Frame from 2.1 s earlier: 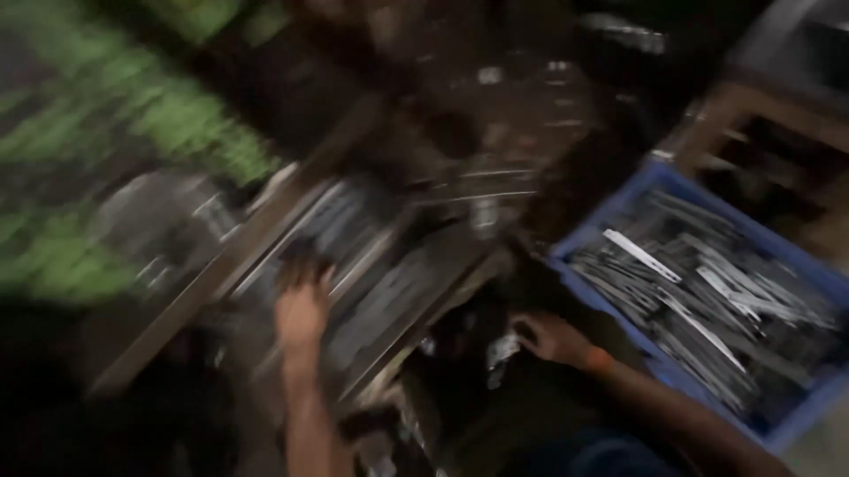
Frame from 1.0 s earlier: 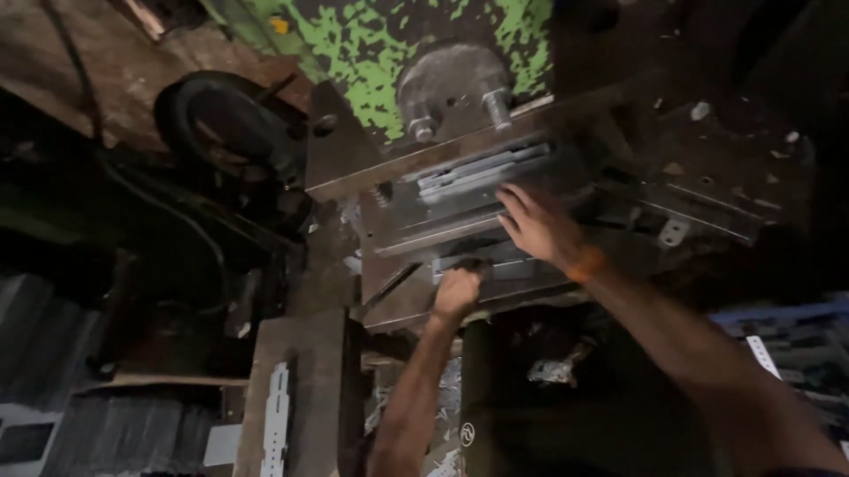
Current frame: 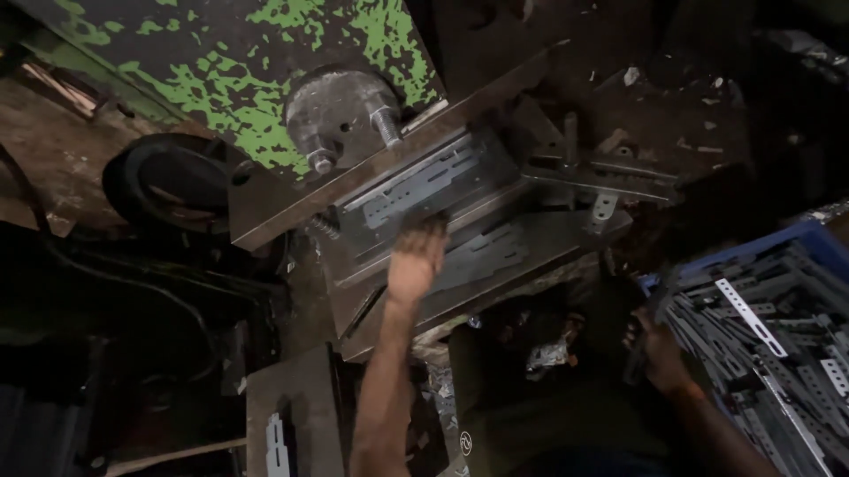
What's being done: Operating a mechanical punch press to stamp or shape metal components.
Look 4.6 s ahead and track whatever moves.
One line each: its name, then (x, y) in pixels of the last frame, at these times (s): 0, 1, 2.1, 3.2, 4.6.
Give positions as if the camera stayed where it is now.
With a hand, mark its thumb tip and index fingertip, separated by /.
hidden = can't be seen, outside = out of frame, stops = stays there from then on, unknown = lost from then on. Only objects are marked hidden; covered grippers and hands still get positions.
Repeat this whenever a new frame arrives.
perforated metal strip: (649, 327) (443, 237) (616, 317) (434, 241) hidden
perforated metal strip: (421, 189) (421, 189) (615, 318) (440, 239) hidden
perforated metal strip: (475, 258) (440, 272) (407, 188) (416, 205) hidden
left hand: (441, 242)/(436, 224) (435, 291)/(438, 273) (448, 255)/(440, 249) (443, 285)/(440, 279) (414, 295)/(412, 283)
right hand: (637, 313)/(635, 316) (450, 229)/(429, 206) (623, 336)/(619, 306) (441, 245)/(430, 232) (671, 386)/(682, 364)

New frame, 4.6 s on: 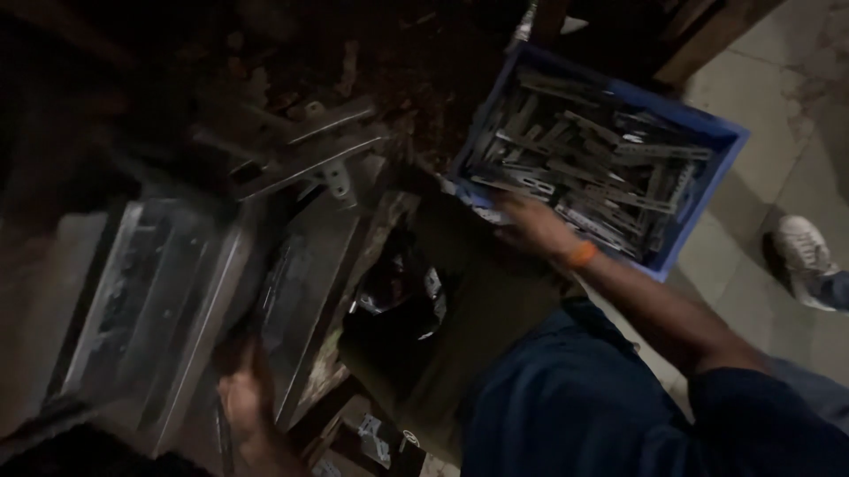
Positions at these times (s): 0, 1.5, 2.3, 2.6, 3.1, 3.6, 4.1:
perforated metal strip: hidden hidden (205, 336) (417, 185) (472, 196) (347, 231) (182, 349)
perforated metal strip: hidden hidden (274, 328) (168, 299) (157, 295) (152, 294) (146, 294)
left hand: (264, 349)/(252, 342) (217, 326)/(215, 322) (288, 349)/(276, 336) (184, 332)/(166, 325) (289, 318)/(254, 310) (271, 329)/(260, 313) (285, 334)/(286, 339)
right hand: (502, 229)/(496, 206) (366, 243)/(352, 226) (223, 341)/(205, 325) (426, 199)/(431, 201) (454, 187)/(453, 189) (345, 236)/(340, 213) (167, 332)/(124, 336)

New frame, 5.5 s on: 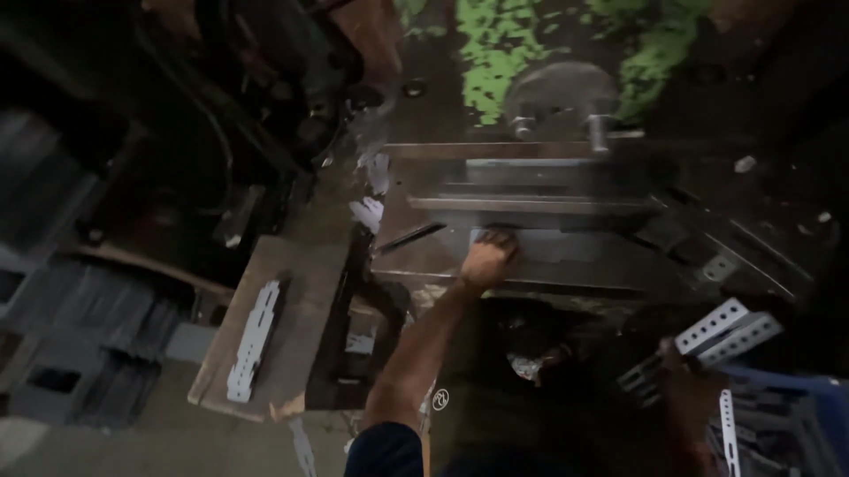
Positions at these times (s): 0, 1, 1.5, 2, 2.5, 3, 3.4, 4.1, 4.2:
perforated metal strip: (683, 344) hidden hidden hidden outside hidden hidden hidden hidden
perforated metal strip: (710, 355) hidden hidden hidden outside hidden hidden hidden hidden
perforated metal strip: hidden hidden hidden hidden (547, 248) (547, 248) (509, 232) (543, 142) (547, 146)
left hand: (518, 255)/(515, 244) (545, 264)/(544, 250) unknown

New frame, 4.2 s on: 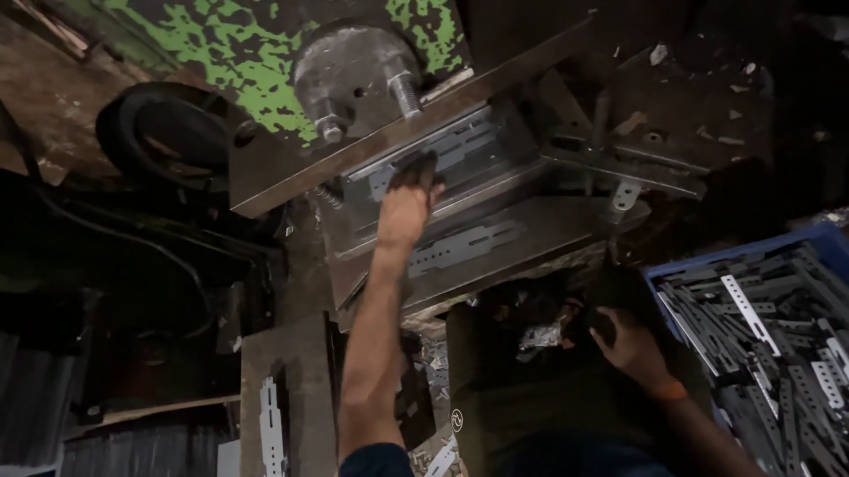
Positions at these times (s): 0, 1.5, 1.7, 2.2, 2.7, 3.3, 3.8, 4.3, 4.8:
perforated metal strip: (431, 159) (409, 173) (438, 206) (681, 318) (654, 269) (493, 228) (442, 241) (793, 391) hidden
perforated metal strip: (462, 248) (459, 252) (447, 254) (445, 159) (413, 128) (436, 191) (453, 240) (790, 393) hidden
left hand: (436, 188)/(435, 163) (464, 269)/(464, 267) (450, 276)/(450, 266) (442, 182)/(443, 159) (457, 224)/(449, 214) (460, 254)/(453, 244) (454, 264)/(452, 256) (460, 261)/(454, 254) (447, 267)/(440, 262)
right hand: (592, 330)/(601, 305) (429, 207)/(429, 163) (459, 217)/(463, 203) (660, 306)/(659, 309) (635, 254)/(633, 264) (513, 224)/(506, 202) (467, 237)/(464, 230) (760, 392)/(786, 382) (657, 359)/(670, 342)

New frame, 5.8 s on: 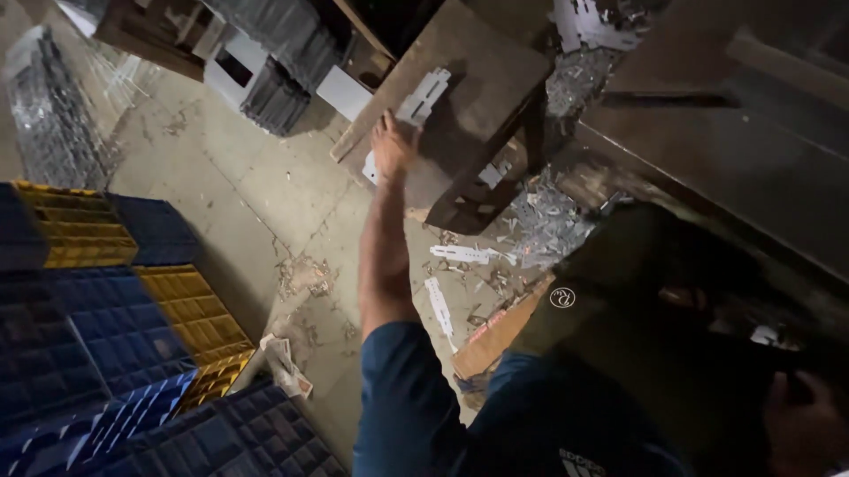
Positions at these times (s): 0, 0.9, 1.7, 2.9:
stack of flat slotted metal blanks: (406, 123) (404, 137) (485, 163) outside
left hand: (422, 129)/(387, 106) (423, 152)/(397, 130) (486, 165)/(469, 153) (782, 213)/(822, 169)
right hand: (782, 386)/(804, 390) (791, 376)/(810, 383) (757, 336)/(775, 345) (741, 344)/(764, 341)

